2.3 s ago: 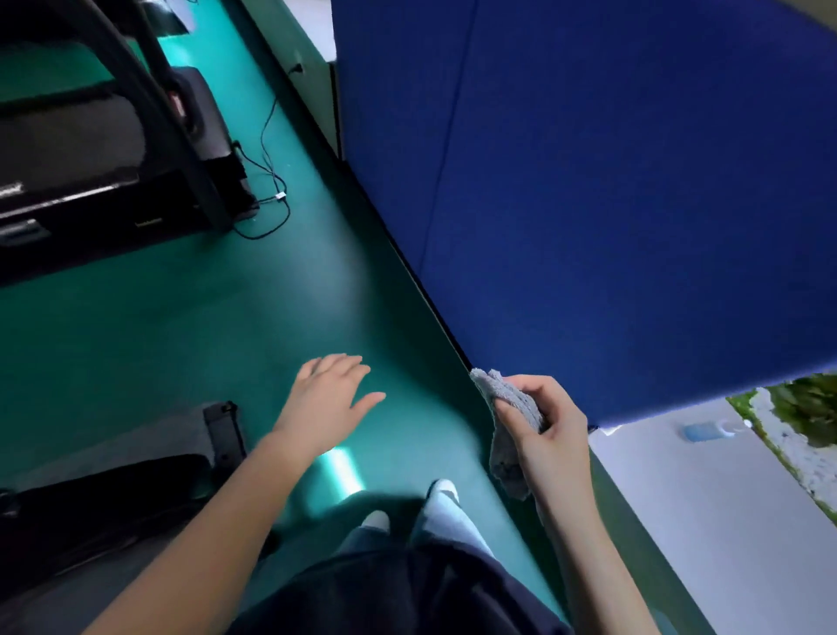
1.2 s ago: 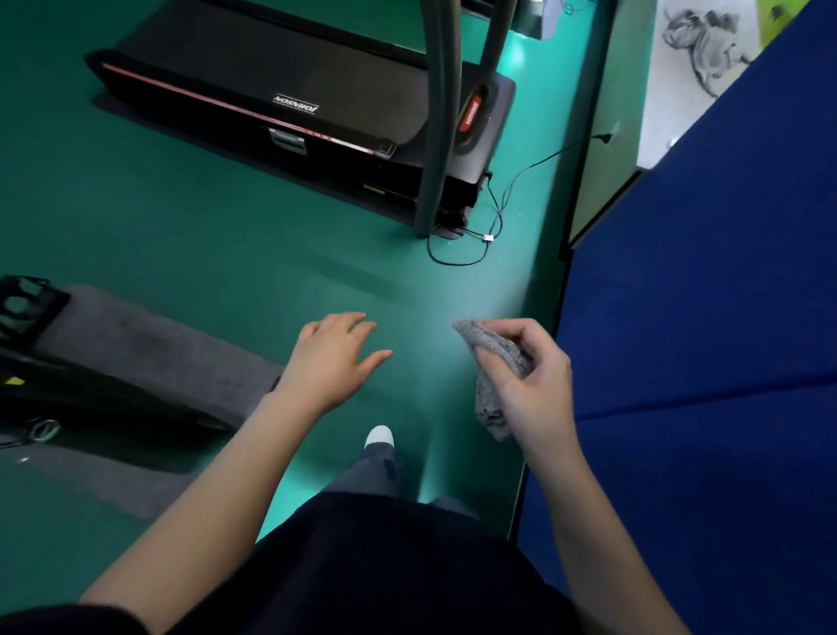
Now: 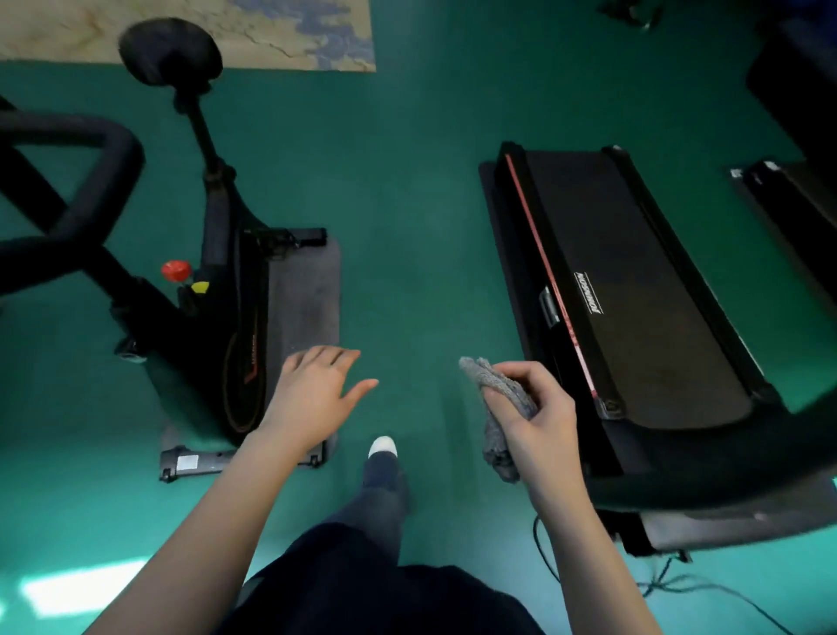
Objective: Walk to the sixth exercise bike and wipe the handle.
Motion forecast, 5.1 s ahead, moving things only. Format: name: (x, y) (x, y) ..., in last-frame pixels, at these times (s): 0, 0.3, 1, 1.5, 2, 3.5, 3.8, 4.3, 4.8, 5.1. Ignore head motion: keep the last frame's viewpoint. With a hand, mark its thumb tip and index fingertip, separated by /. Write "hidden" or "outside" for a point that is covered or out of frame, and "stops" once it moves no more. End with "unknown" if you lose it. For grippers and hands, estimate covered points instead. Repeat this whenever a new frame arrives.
gray cleaning cloth: (502, 407) (470, 258) (358, 110) (225, 133) (42, 85) outside outside outside (13, 245) outside
left hand: (375, 379)/(358, 347) (368, 270)/(352, 253) (296, 194)/(264, 206) (225, 273)/(192, 303) (126, 319)/(102, 370) (46, 234)/(20, 263) (63, 232)/(15, 254) (73, 230)/(23, 260) (90, 242)/(35, 243) (76, 242)/(32, 252)
right hand: (487, 392)/(489, 377) (456, 251)/(456, 232) (342, 116)/(335, 100) (215, 144)/(200, 132) (38, 114)/(9, 96) outside outside outside outside outside

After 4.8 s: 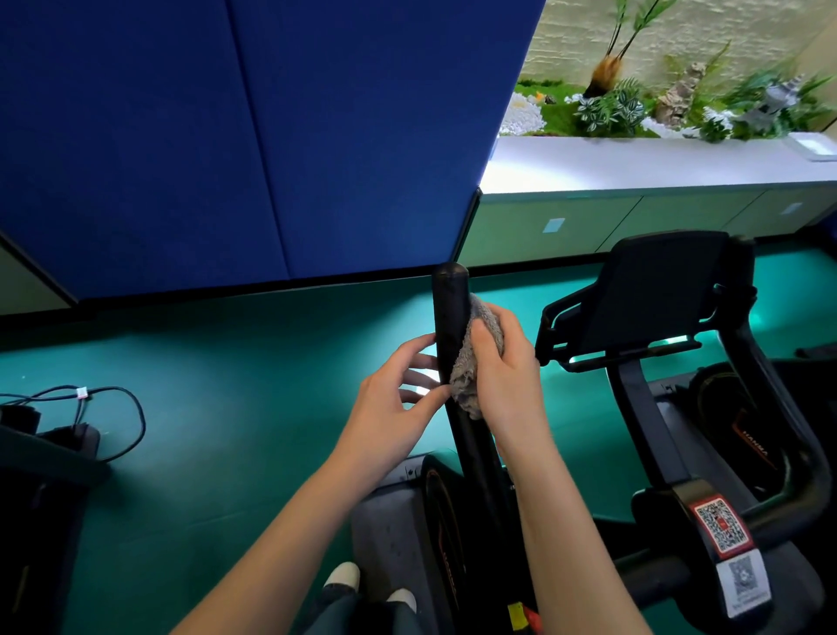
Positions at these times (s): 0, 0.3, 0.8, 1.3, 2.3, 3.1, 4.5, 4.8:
gray cleaning cloth: (473, 351) (486, 351) (471, 332) (444, 346) (438, 396) (521, 455) (519, 451) (547, 462)
left hand: (446, 387)/(447, 340) (454, 383)/(447, 336) (456, 380)/(447, 336) (459, 400)/(447, 359) (459, 441)/(445, 405) (482, 449)/(444, 379) (456, 460)/(447, 384) (449, 468)/(466, 387)
right hand: (474, 323)/(464, 303) (478, 338)/(478, 309) (452, 325)/(453, 299) (426, 349)/(417, 323) (446, 399)/(431, 398) (496, 447)/(499, 434) (496, 425)/(489, 416) (525, 455)/(523, 438)

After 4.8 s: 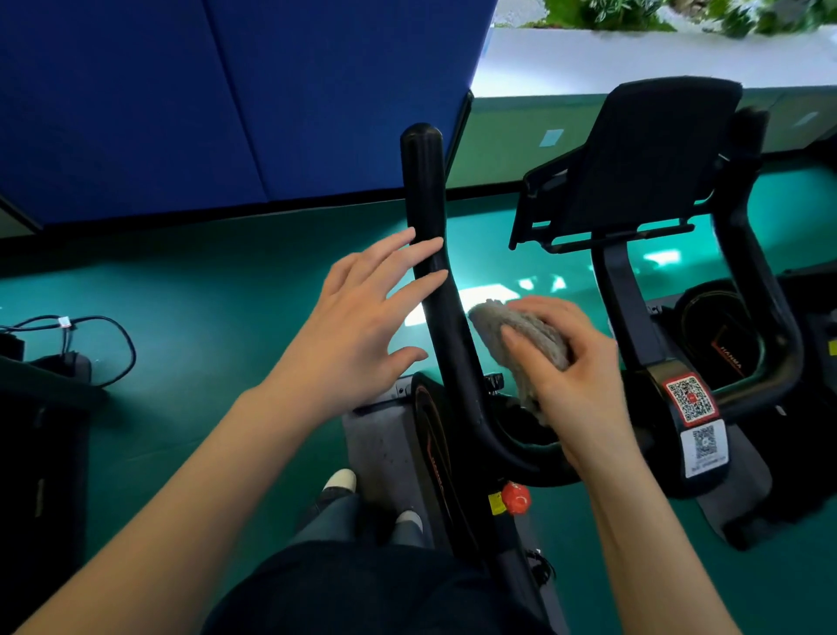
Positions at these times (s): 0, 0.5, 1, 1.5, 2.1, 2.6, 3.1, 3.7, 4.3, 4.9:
gray cleaning cloth: (521, 340) (493, 348) (484, 358) (505, 422) (448, 356) (436, 409) (505, 444) (545, 419) (617, 437) (639, 473)
left hand: (422, 354)/(439, 270) (425, 352)/(442, 269) (435, 366)/(437, 285) (461, 428)/(422, 335) (492, 441)/(451, 395) (493, 464)/(454, 434) (504, 476)/(472, 440) (494, 458)/(468, 439) (523, 480)/(516, 411) (533, 481)/(514, 444)
right hand: (499, 335)/(497, 318) (464, 350)/(458, 326) (461, 367)/(447, 342) (488, 433)/(467, 417) (433, 381)/(422, 379) (436, 431)/(433, 437) (492, 470)/(483, 474) (522, 412)/(520, 417) (590, 443)/(577, 430) (607, 457)/(621, 432)

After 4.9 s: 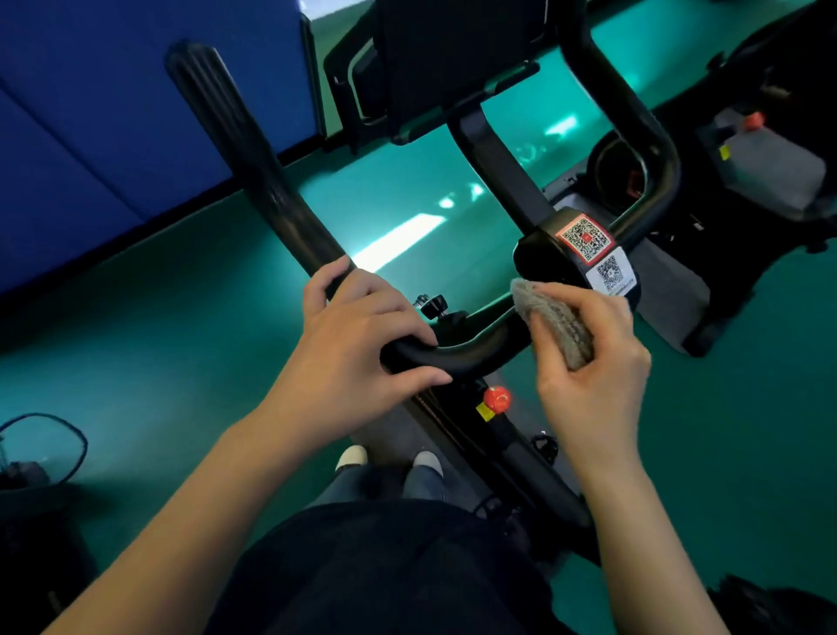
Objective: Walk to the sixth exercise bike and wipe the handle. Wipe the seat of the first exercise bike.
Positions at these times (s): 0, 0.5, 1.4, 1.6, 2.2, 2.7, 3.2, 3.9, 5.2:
gray cleaning cloth: (556, 323) (590, 313) (532, 386) (557, 356) (518, 365) (417, 414) (501, 378) (460, 404) outside
left hand: (459, 374)/(436, 348) (459, 375)/(435, 349) (459, 380)/(438, 344) (460, 378)/(437, 343) (458, 375)/(438, 347) (430, 381)/(439, 341) (426, 381)/(434, 339) (428, 381)/(434, 341) outside/(473, 634)
right hand: (526, 322)/(528, 293) (580, 309)/(593, 287) (536, 374)/(554, 361) (574, 346)/(597, 344) (539, 345)/(557, 339) (441, 391)/(458, 388) (477, 368)/(493, 351) (440, 407)/(446, 379) outside

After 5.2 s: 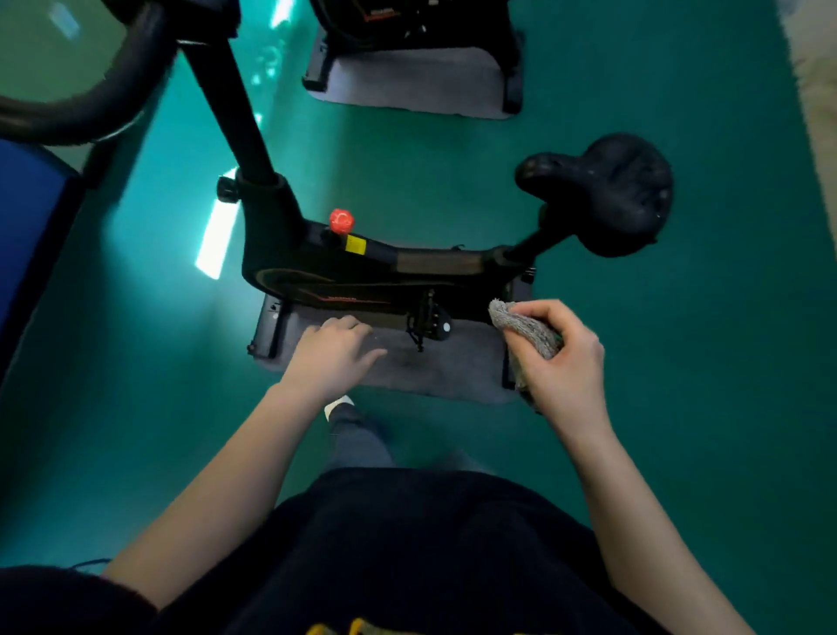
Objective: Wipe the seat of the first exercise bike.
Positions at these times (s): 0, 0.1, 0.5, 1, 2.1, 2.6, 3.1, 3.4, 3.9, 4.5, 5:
gray cleaning cloth: (527, 335) (599, 376) (760, 469) (743, 308) outside (793, 148) (635, 106) (633, 139) (620, 108) (641, 158) (682, 121)
left hand: (384, 348)/(371, 329) (429, 371)/(415, 350) (535, 404)/(516, 382) (548, 332)/(522, 311) (718, 280)/(663, 268) (675, 225)/(609, 219) (666, 220)/(588, 222) (669, 221)/(589, 225) (670, 210)/(592, 227) (668, 213)/(595, 225) (682, 201)/(597, 222)
right hand: (504, 329)/(507, 316) (572, 366)/(578, 358) (730, 446)/(748, 442) (716, 304)/(725, 292) outside (775, 160)/(782, 147) (633, 119)/(622, 110) (640, 147)/(627, 141) (621, 117)/(610, 115) (636, 152)/(625, 146) (677, 126)/(673, 107)

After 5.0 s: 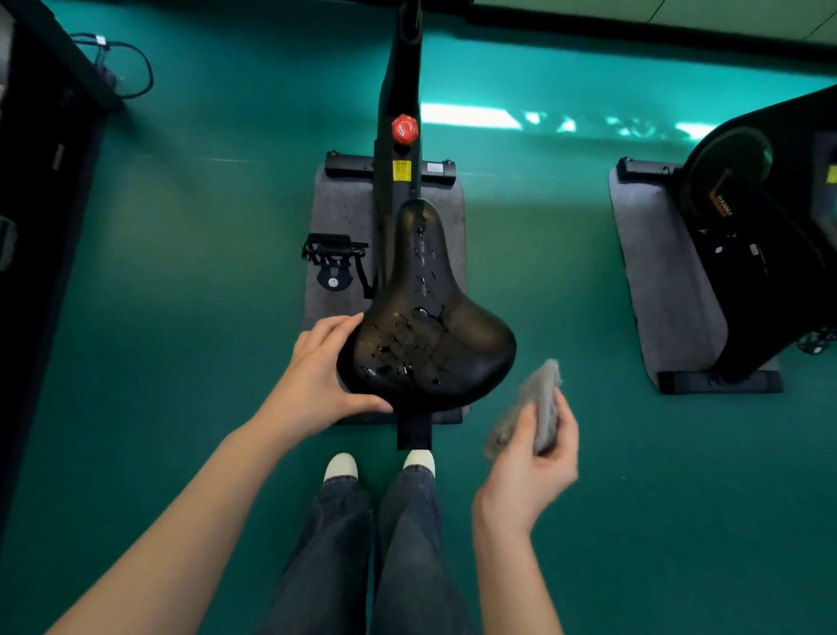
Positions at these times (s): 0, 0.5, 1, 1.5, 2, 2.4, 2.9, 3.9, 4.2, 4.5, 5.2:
gray cleaning cloth: (531, 410) (405, 368) (452, 296) (445, 297) (435, 267) (450, 179) (394, 233) (369, 277) (349, 317) (353, 336) (405, 329)
left hand: (394, 408)/(364, 309) (376, 401)/(356, 322) (381, 403)/(356, 321) (383, 403)/(361, 321) (382, 403)/(357, 320) (382, 401)/(356, 321) (382, 401)/(356, 321) (382, 401)/(348, 330) (380, 409)/(343, 339) (393, 409)/(344, 345) (426, 414)/(333, 361)
right hand: (526, 407)/(547, 388) (398, 385)/(402, 350) (448, 309)/(446, 281) (440, 310)/(437, 280) (423, 286)/(423, 261) (440, 185)/(433, 171) (397, 248)/(381, 236) (384, 270)/(379, 275) (356, 316)/(338, 312) (363, 339)/(337, 342) (413, 335)/(390, 334)

